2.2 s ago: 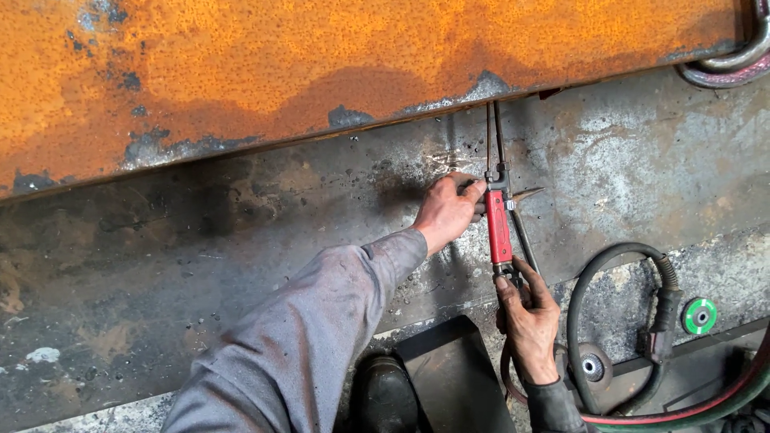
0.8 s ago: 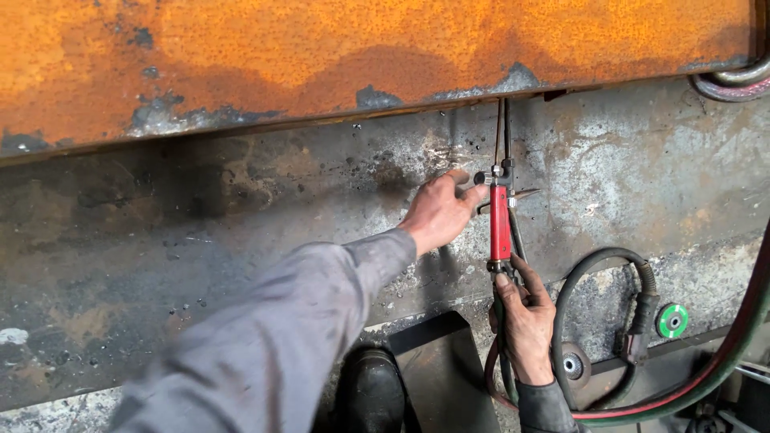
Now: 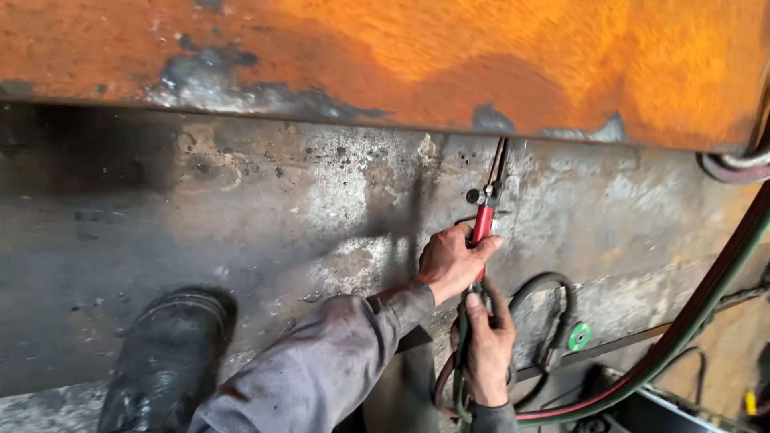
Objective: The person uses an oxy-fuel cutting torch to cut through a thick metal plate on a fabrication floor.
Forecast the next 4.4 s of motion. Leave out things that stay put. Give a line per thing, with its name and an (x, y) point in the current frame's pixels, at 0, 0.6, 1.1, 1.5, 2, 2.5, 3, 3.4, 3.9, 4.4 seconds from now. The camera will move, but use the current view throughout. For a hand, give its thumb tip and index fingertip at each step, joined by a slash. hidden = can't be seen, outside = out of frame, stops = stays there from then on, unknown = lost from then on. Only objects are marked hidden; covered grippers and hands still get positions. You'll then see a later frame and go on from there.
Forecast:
red-handled oxy-fuel cutting torch: (484, 224) (477, 222) (481, 225) (483, 230) (482, 236) (479, 244) stops
left hand: (501, 239)/(481, 243) (494, 226)/(474, 235) (496, 227)/(479, 232) (497, 232)/(480, 238) (499, 236)/(481, 245) (478, 214)/(467, 200) (478, 210)/(475, 200) (476, 211)/(473, 204) stops

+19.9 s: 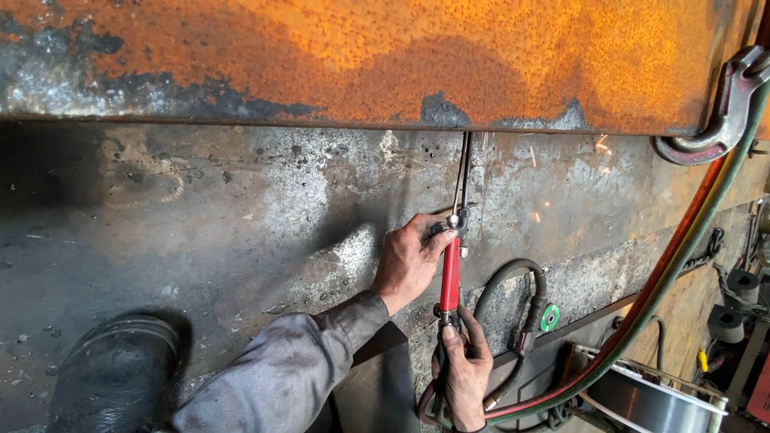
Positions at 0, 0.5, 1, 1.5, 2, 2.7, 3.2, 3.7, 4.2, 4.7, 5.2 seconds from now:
left hand: (451, 232)/(444, 227) (449, 232)/(441, 227) (447, 231)/(440, 227) (447, 231)/(441, 227) (445, 229)/(440, 224) (447, 230)/(441, 223) (445, 228)/(439, 222) (445, 229)/(440, 224) (446, 233)/(440, 224) (446, 241)/(444, 225) (453, 252)/(451, 239)

